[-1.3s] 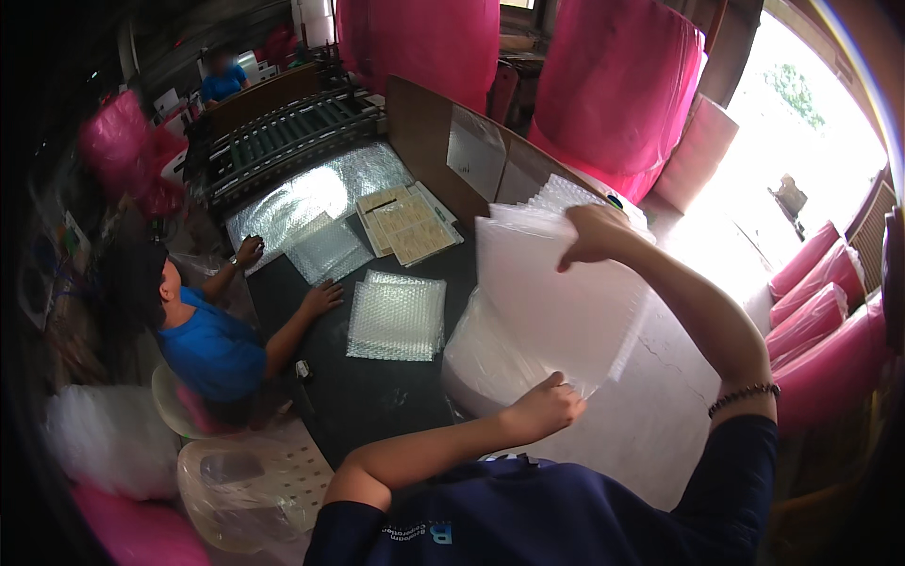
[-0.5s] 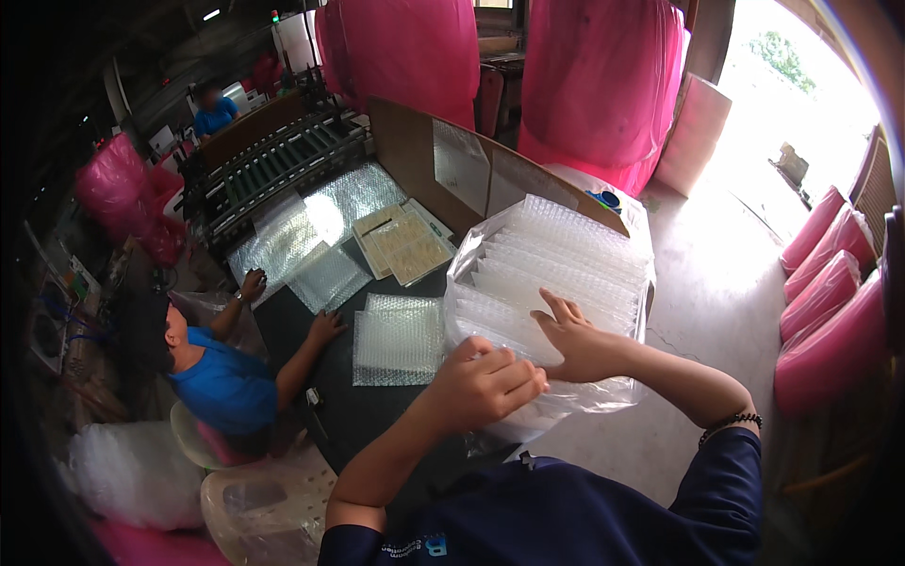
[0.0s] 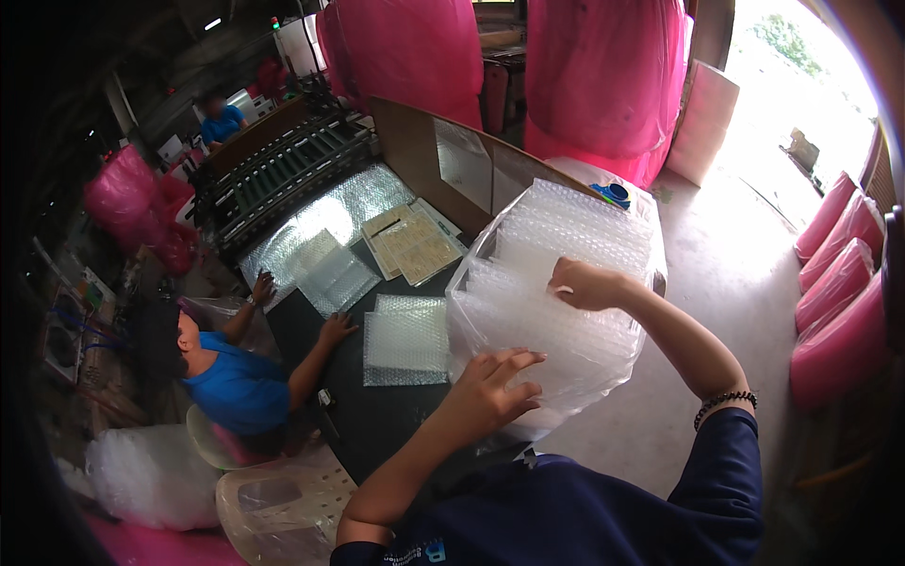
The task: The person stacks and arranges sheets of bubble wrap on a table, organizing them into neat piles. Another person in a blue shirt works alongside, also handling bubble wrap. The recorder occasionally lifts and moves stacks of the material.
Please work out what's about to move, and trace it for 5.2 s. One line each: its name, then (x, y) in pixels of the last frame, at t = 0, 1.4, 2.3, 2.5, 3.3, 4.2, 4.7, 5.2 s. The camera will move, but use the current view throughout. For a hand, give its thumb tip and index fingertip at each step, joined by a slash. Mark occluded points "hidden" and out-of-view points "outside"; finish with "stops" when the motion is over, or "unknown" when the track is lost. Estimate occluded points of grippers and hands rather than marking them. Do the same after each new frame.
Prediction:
large clear plastic bag of bubble wrap: (552, 297) (556, 290) (564, 296) (581, 289) (530, 299) (511, 314) (554, 289) (562, 309)
left hand: (535, 405)/(535, 391) (529, 376)/(537, 368) (544, 401)/(540, 371) (530, 353)/(513, 304) (434, 260)/(449, 264) (409, 277)/(414, 277) (503, 355)/(508, 347) (397, 512)/(392, 506)
right hand: (558, 297)/(555, 299) (549, 351)/(529, 320) (545, 381)/(529, 375) (648, 214)/(665, 180) (657, 313)/(640, 277) (701, 303)/(701, 288) (518, 381)/(514, 362) (346, 375)/(343, 337)

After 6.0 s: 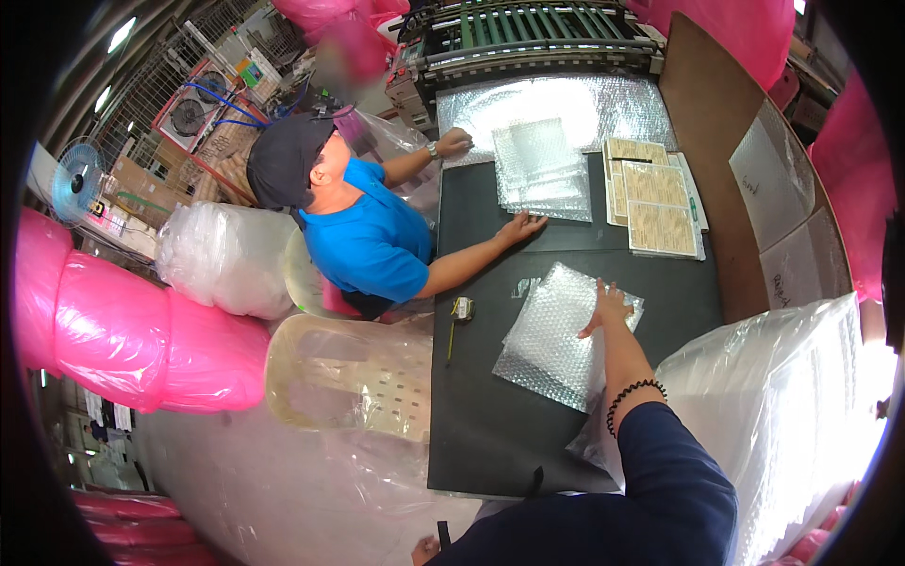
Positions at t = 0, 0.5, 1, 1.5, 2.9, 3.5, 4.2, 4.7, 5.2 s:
small stack of bubble wrap sheets: (566, 337) (519, 432) (520, 445) (492, 451) (488, 464) (480, 466) (476, 470) (492, 452) (508, 459)
single bubble wrap sheet: hidden hidden hidden (541, 397) (530, 395) (538, 389) (512, 437) hidden hidden
left hand: (429, 531)/(425, 529) (508, 452)/(507, 428) (508, 460)/(509, 433) (446, 434)/(455, 432) (463, 469)/(460, 457) (454, 467)/(450, 451) (437, 449)/(456, 447) (472, 455)/(457, 431) (475, 456)/(469, 435)
right hand: (579, 339)/(600, 280) (533, 438)/(536, 378) (531, 424)/(534, 414) (523, 486)/(519, 487) (534, 401)/(534, 382) (524, 452)/(530, 436) (534, 419)/(524, 398) (516, 415)/(542, 385) (574, 431)/(573, 417)

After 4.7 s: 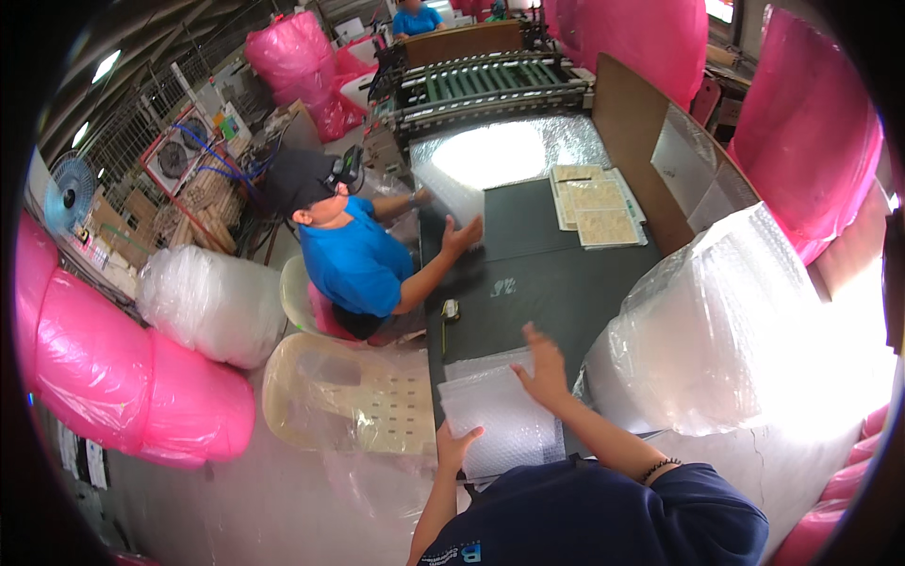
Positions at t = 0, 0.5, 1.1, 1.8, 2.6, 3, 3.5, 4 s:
small stack of bubble wrap sheets: (502, 415) (511, 417) (477, 403) (494, 403) (500, 415) (493, 414) (496, 416) (503, 419)
left hand: (481, 430)/(463, 412) (482, 441)/(473, 421) (456, 441)/(464, 428) (477, 433)/(461, 418) (482, 451)/(458, 440) (481, 449)/(457, 437) (480, 448)/(463, 440) (492, 451)/(476, 444)
right hand: (517, 374)/(535, 338) (570, 384)/(566, 380) (591, 461)/(586, 456) (590, 447)/(591, 444) outside outside outside (566, 418)/(565, 365)

